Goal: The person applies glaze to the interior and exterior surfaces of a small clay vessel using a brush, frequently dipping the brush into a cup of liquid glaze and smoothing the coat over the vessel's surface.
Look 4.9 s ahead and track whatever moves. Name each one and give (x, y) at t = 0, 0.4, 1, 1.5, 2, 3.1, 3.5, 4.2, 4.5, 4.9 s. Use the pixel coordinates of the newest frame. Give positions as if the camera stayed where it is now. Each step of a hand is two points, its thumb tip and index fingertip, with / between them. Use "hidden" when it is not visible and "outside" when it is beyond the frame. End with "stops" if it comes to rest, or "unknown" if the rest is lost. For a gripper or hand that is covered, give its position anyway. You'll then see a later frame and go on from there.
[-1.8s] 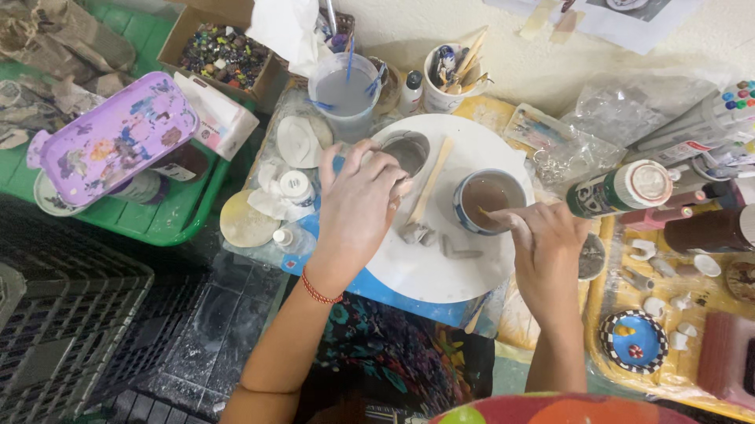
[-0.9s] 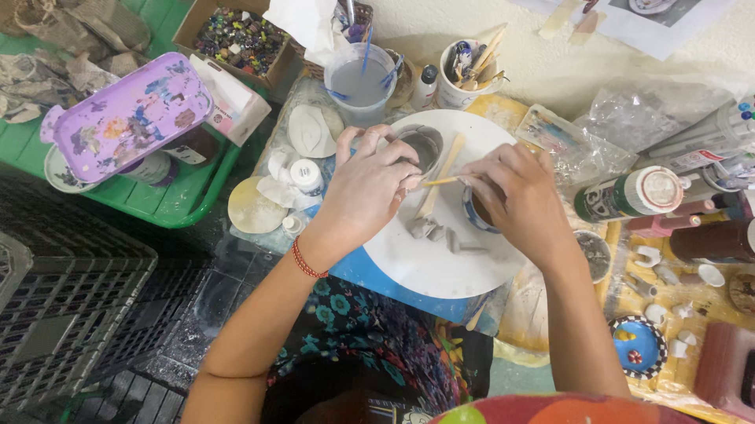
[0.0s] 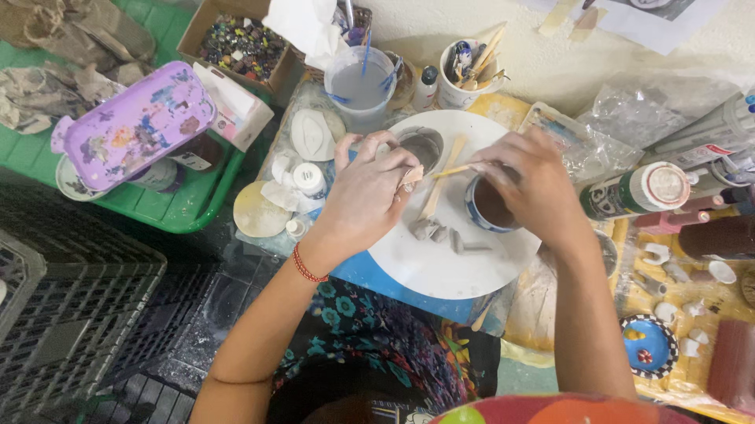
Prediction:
small grey clay vessel: (416, 152) (414, 151) (413, 153) (413, 152) (411, 156) (429, 215) (420, 225) (426, 252) stops
yellow brush-like modelling tool: (467, 167) (463, 171) (463, 171) (462, 168) (522, 178) (526, 200) (519, 202) (520, 200) (478, 279) (473, 274)
left hand: (406, 189)/(415, 183) (408, 186)/(414, 180) (408, 186)/(416, 182) (407, 185)/(415, 183) (402, 206)/(412, 173) (422, 231)/(404, 203) (417, 238)/(383, 228) (399, 269)/(412, 260) (413, 289)/(425, 268) (411, 285)/(422, 266)
right hand: (479, 170)/(477, 161) (475, 173)/(473, 166) (475, 173)/(472, 165) (473, 169)/(467, 160) (535, 186)/(531, 177) (521, 207)/(525, 200) (514, 209)/(520, 198) (518, 206)/(525, 199) (482, 284)/(489, 279) (474, 276)/(490, 276)

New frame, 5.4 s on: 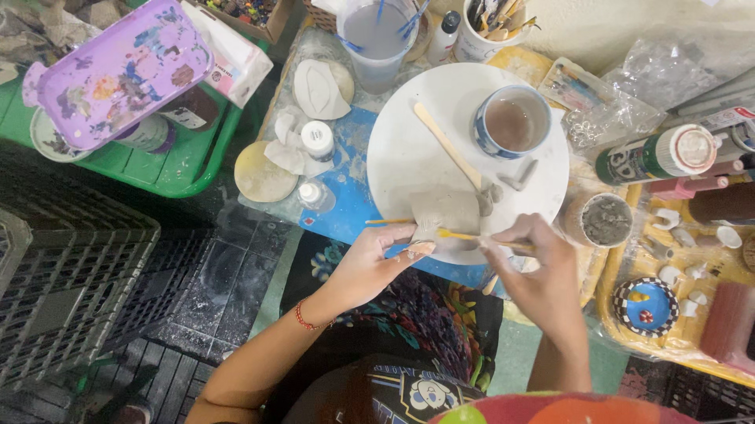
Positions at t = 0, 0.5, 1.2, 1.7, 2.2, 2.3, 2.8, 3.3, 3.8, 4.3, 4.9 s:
yellow brush-like modelling tool: (484, 239) (485, 244) (486, 225) (499, 224) (549, 140) (537, 137) (492, 222) (486, 212) (498, 208) (496, 208) (513, 203)
left hand: (428, 252)/(433, 240) (428, 251)/(433, 236) (427, 244)/(434, 226) (426, 249)/(435, 229) (436, 259)/(442, 233) (436, 258)/(441, 238) (432, 252)/(440, 233) (435, 249)/(443, 230) (434, 247)/(442, 232) (432, 246)/(440, 226) (434, 247)/(443, 225)
right hand: (486, 246)/(501, 240) (485, 248)/(501, 243) (487, 229)/(501, 225) (497, 226)/(510, 221) (549, 141)/(564, 146) (530, 137)/(547, 136) (500, 226)/(507, 216) (492, 216)/(500, 207) (502, 208)/(514, 200) (501, 209)/(507, 201) (522, 204)/(527, 195)

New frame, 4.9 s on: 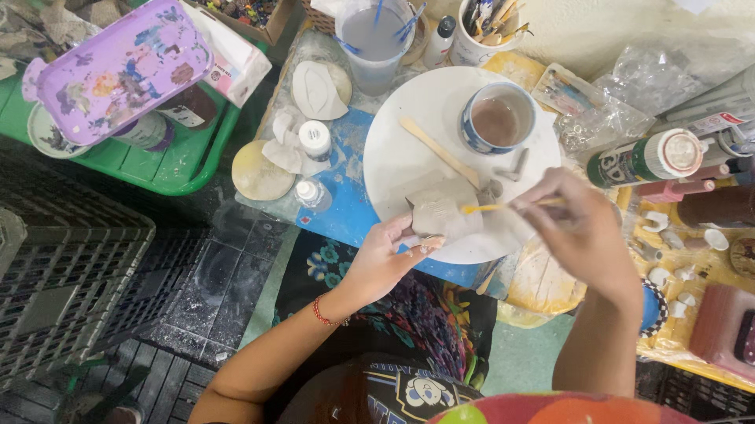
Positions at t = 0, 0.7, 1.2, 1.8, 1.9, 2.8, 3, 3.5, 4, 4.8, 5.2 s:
yellow brush-like modelling tool: (511, 205) (522, 199) (490, 220) (490, 216) (503, 214) (505, 215) (501, 212) (494, 213) (517, 244) (495, 273) (605, 212)
left hand: (433, 248)/(442, 227) (434, 243)/(442, 228) (439, 247)/(446, 226) (439, 245)/(446, 225) (438, 246)/(445, 222) (439, 245)/(447, 220) (439, 246)/(447, 221) (439, 246)/(447, 221) (433, 222)/(444, 217) (440, 251)/(450, 220) (438, 241)/(445, 210)
right hand: (519, 206)/(524, 197) (533, 192)/(541, 193) (494, 222)/(502, 222) (497, 219)/(501, 213) (505, 216)/(512, 211) (511, 215)/(522, 211) (504, 212)/(513, 209) (499, 216)/(507, 211) (541, 243)/(526, 252) (449, 244)/(503, 221) (608, 229)/(574, 196)

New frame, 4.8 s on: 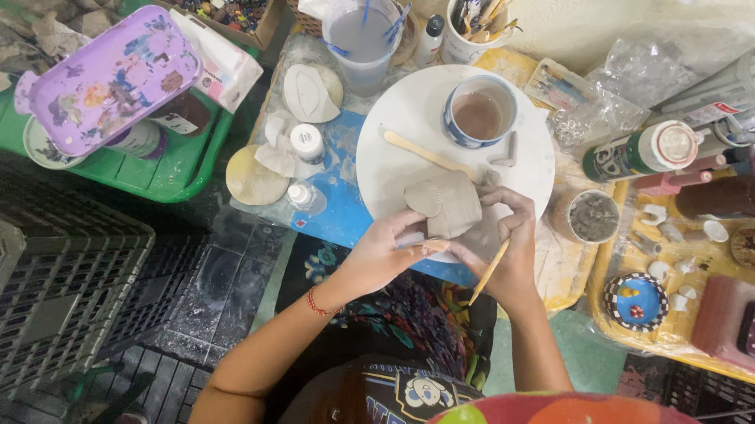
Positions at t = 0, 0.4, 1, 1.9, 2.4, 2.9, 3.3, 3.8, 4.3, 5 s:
yellow brush-like modelling tool: (490, 271) (597, 207) (504, 125) (489, 209) (497, 214) (493, 217) (497, 217) (489, 220) (504, 220) (503, 220)
left hand: (434, 249)/(443, 219) (432, 240)/(439, 208) (426, 220)/(439, 211) (431, 217)/(443, 217) (431, 217)/(443, 213) (432, 224)/(441, 221) (433, 226)/(443, 222) (433, 227)/(444, 222) (421, 226)/(433, 233) (402, 213)/(426, 221)
right hand: (443, 243)/(496, 218) (598, 224)/(567, 192) (498, 120)/(523, 126) (499, 196)/(504, 206) (506, 215)/(511, 204) (491, 219)/(501, 216) (495, 220)/(505, 217) (489, 222)/(500, 221) (501, 223)/(514, 224) (502, 218)/(517, 220)

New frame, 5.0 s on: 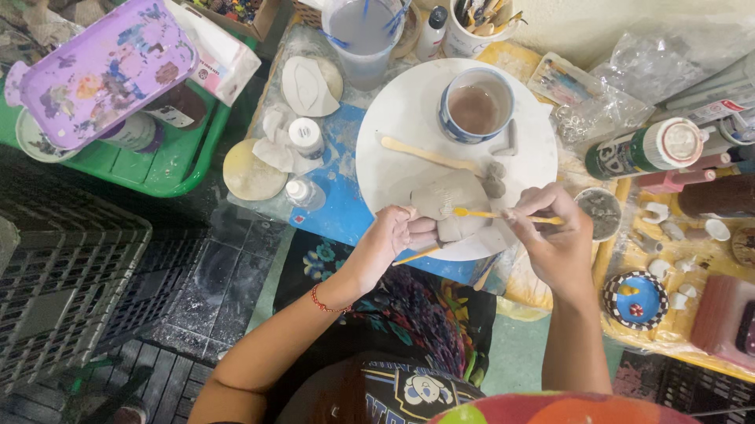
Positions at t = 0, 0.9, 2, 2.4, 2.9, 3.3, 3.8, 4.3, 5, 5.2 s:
yellow brush-like modelling tool: (507, 217) (514, 218) (505, 244) (486, 252) (469, 253) (473, 257) (480, 264) (470, 257) (480, 258) (520, 247)
left hand: (403, 210)/(428, 217) (408, 213)/(423, 230) (419, 218)/(436, 222) (434, 226)/(446, 210) (424, 218)/(447, 215) (420, 217)/(447, 220) (418, 216)/(449, 213) (415, 218)/(440, 222) (410, 216)/(435, 214) (424, 226)/(439, 218)
right hand: (507, 214)/(522, 217) (513, 215)/(531, 220) (511, 247)/(531, 250) (486, 256)/(496, 249) (466, 255)/(478, 252) (468, 260)/(481, 258) (475, 269)/(489, 265) (465, 261)/(476, 258) (476, 261)/(487, 258) (522, 249)/(535, 251)

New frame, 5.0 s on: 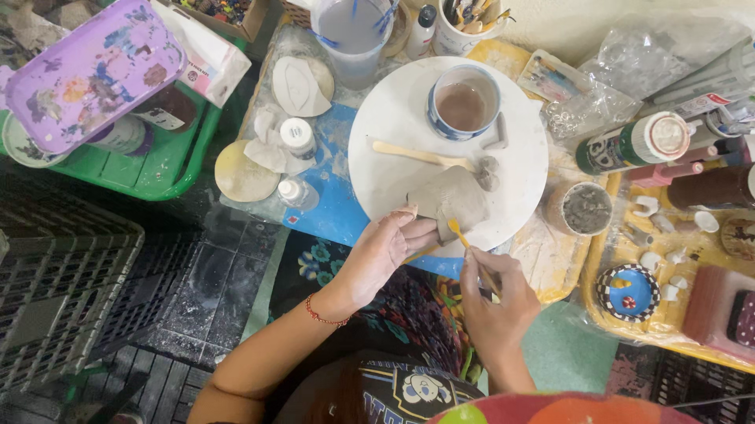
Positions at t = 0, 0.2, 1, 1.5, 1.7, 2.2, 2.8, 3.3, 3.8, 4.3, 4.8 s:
small grey clay vessel: (448, 201) (447, 200) (443, 196) (444, 195) (443, 197) (442, 197) (445, 198) (445, 197) (444, 195) (443, 190) (441, 184)
yellow brush-like modelling tool: (474, 257) (513, 244) (518, 174) (488, 213) (485, 214) (497, 215) (501, 214) (497, 215) (523, 211) (479, 209) (471, 207)
left hand: (405, 216)/(429, 213) (418, 225)/(433, 218) (432, 233)/(434, 184) (430, 223)/(434, 202) (426, 222)/(430, 210) (425, 222)/(427, 205) (430, 224)/(431, 205) (429, 221)/(434, 204) (430, 217)/(436, 195) (427, 207)/(436, 197) (426, 201)/(428, 190)
right hand: (470, 260)/(481, 256) (515, 247)/(527, 249) (520, 170)/(535, 176) (487, 211)/(508, 209) (482, 213)/(507, 210) (494, 213)/(521, 214) (498, 210)/(522, 210) (497, 212)/(520, 211) (532, 212)/(545, 214) (494, 248)/(486, 216) (435, 225)/(469, 203)

